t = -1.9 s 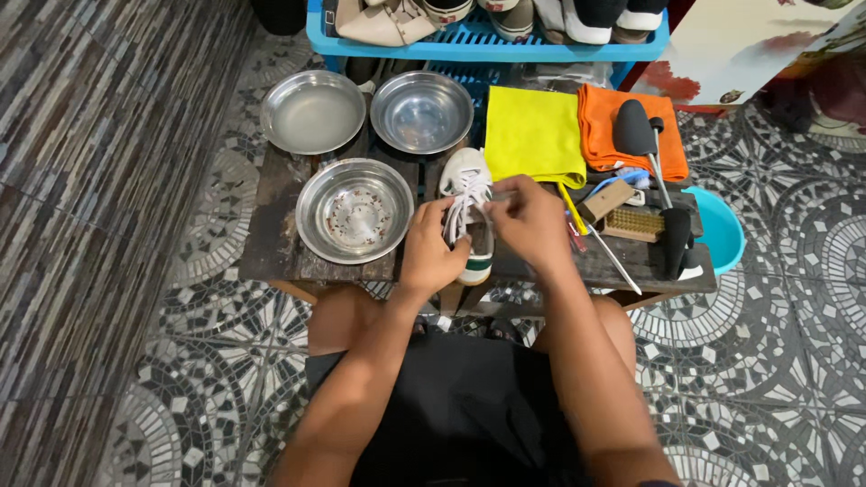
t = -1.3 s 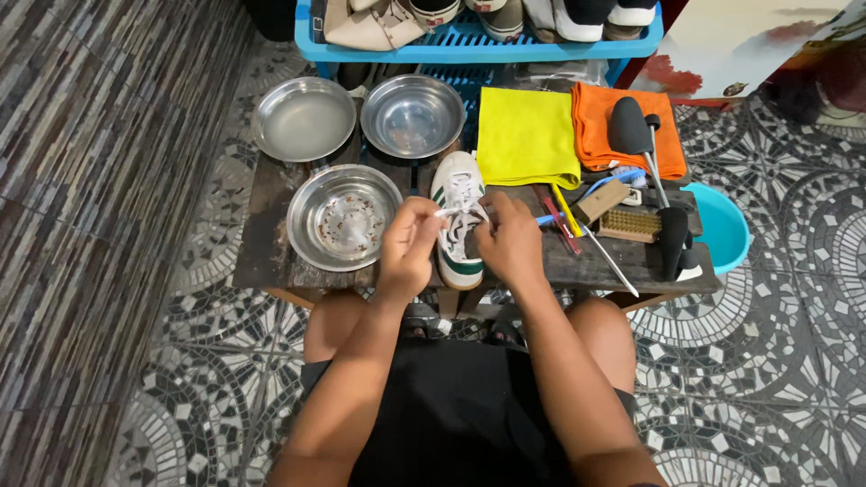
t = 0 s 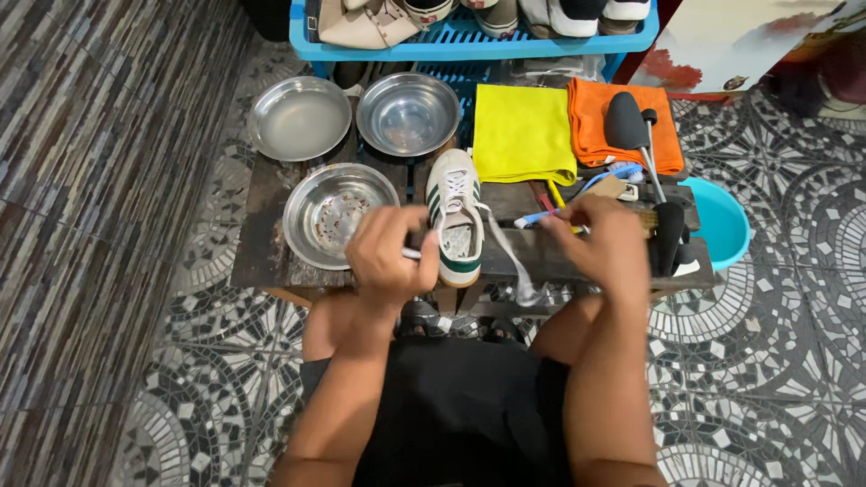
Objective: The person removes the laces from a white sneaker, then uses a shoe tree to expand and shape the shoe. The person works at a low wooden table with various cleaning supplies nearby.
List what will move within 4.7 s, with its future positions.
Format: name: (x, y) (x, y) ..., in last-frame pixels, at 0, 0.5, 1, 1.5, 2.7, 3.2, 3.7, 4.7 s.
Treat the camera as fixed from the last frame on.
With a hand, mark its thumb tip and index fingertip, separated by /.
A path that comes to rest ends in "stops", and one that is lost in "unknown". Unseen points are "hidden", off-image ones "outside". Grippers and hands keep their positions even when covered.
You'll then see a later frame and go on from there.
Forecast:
left hand: (438, 232)/(431, 221) (432, 217)/(449, 195) (440, 221)/(452, 210) (439, 218)/(440, 209) (449, 210)/(428, 229) (403, 192)/(445, 216) (391, 196)/(449, 230) (453, 226)/(431, 210)
right hand: (544, 220)/(564, 220) (481, 214)/(480, 190) (479, 220)/(462, 200) (482, 221)/(469, 200) (470, 201)/(480, 211) (485, 188)/(482, 199) (560, 172)/(552, 179) (540, 187)/(560, 166)

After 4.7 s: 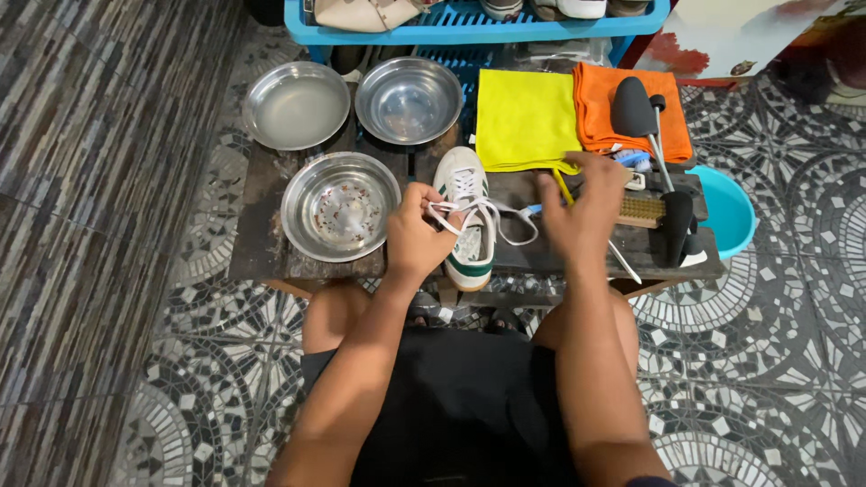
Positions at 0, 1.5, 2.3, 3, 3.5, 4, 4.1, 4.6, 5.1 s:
left hand: (455, 219)/(433, 203) (415, 247)/(412, 266) (478, 220)/(473, 221) (473, 223)/(467, 214) (447, 235)/(451, 256) (449, 205)/(449, 201) (453, 199)/(454, 202) (458, 188)/(448, 198) (451, 188)/(443, 199)
right hand: (545, 179)/(566, 157) (492, 217)/(498, 186) (488, 215)/(496, 193) (488, 219)/(498, 188) (485, 220)/(497, 191) (498, 203)/(509, 183) (486, 199)/(496, 168) stops

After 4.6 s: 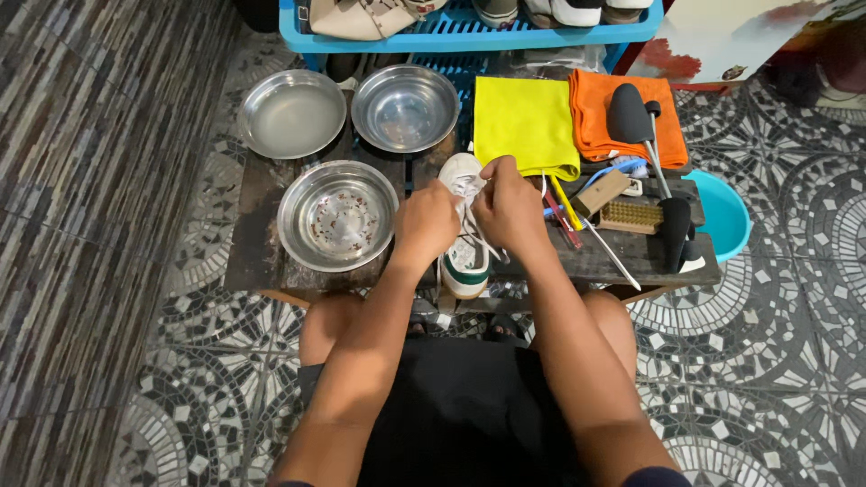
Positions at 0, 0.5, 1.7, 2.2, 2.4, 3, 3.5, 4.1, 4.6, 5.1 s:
white shoelace: (468, 200) (464, 200) (469, 196) (464, 196) (465, 196) (466, 196) (465, 197) (471, 207) (477, 206) (471, 224)
left hand: (455, 196)/(446, 206) (448, 196)/(441, 207) (462, 207)/(441, 228) (378, 177)/(382, 186) (436, 193)/(406, 191) (445, 201)/(438, 206) (361, 168)/(361, 172) (470, 373)/(463, 368) (443, 228)/(453, 202) (444, 220)/(450, 218)
right hand: (483, 198)/(488, 177) (482, 202)/(489, 181) (475, 205)/(500, 179) (541, 185)/(553, 164) (498, 193)/(527, 176) (491, 199)/(511, 177) (608, 177)/(622, 167) (545, 175)/(557, 165) (575, 165)/(577, 162) (531, 317)/(507, 284)

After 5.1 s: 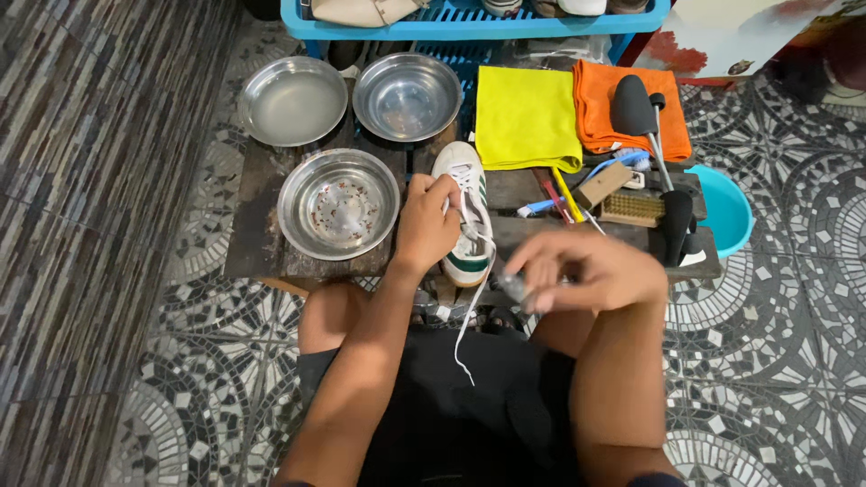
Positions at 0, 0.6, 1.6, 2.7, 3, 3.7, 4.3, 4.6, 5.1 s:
white shoelace: (474, 210) (466, 199) (469, 192) (444, 192) (470, 176) (492, 173) (499, 188) (533, 180) (527, 185)
left hand: (446, 208)/(452, 206) (441, 205)/(448, 205) (398, 381)/(452, 333) (444, 202)/(443, 173) (444, 201)/(454, 174) (450, 203)/(464, 179) (447, 200)/(460, 179) (449, 201)/(461, 179) (445, 202)/(461, 187)
right hand: (532, 304)/(509, 270) (480, 205)/(466, 166) (553, 275)/(532, 235) (460, 196)/(445, 160) (513, 160)/(520, 133) (580, 141)/(601, 104) (567, 196)/(561, 203) (685, 175)/(674, 187) (676, 164)/(685, 163)

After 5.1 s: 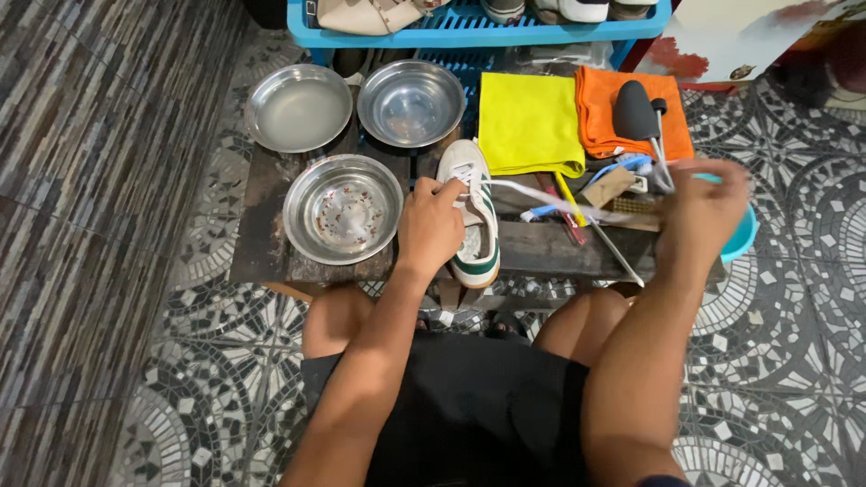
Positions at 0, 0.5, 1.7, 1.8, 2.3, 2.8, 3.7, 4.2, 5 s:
white sneaker with green stripes: (470, 214) (474, 217) (480, 216) (480, 213) (489, 210) (491, 219) (475, 234) stops
white shoelace: (528, 191) (480, 193) (490, 204) (488, 205) (492, 212) (493, 204) (475, 202) (472, 199) (478, 193)
left hand: (447, 208)/(463, 193) (453, 204)/(453, 213) (406, 242)/(425, 251) (358, 239)/(389, 268) (350, 259)/(391, 303) (387, 303)/(408, 354) (469, 217)/(454, 204) (447, 212)/(438, 201) (448, 218)/(447, 205)
right hand: (676, 171)/(685, 169) (483, 219)/(501, 172) (522, 211)/(527, 181) (524, 209)/(528, 176) (535, 207)/(538, 175) (531, 212)/(525, 189) (492, 216)/(498, 196) (508, 207)/(527, 191) (518, 185)/(520, 164)

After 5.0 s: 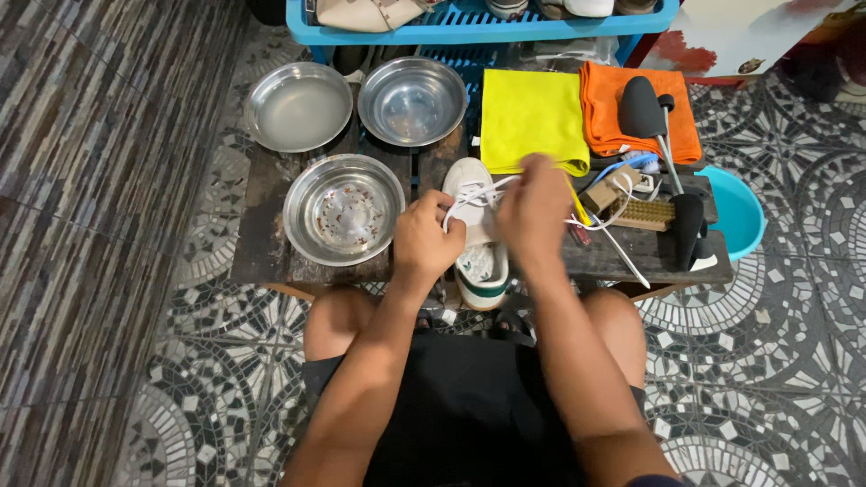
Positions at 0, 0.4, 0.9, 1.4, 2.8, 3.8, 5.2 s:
white sneaker with green stripes: (475, 231) (478, 238) (476, 239) (479, 237) (479, 236) (485, 229) (492, 230)
white shoelace: (480, 193) (482, 201) (465, 206) (508, 204) (507, 209) (483, 199) (466, 209)
left hand: (450, 218)/(449, 205) (457, 221)/(455, 213) (457, 220)/(457, 209) (456, 221)/(454, 209) (470, 224)/(471, 208) (387, 173)/(404, 219) (370, 231)/(376, 254)
right hand: (521, 185)/(523, 164) (492, 205)/(498, 160) (467, 219)/(469, 187) (592, 196)/(604, 172) (494, 236)/(520, 189) (519, 209)/(534, 181) (525, 209)/(538, 184)

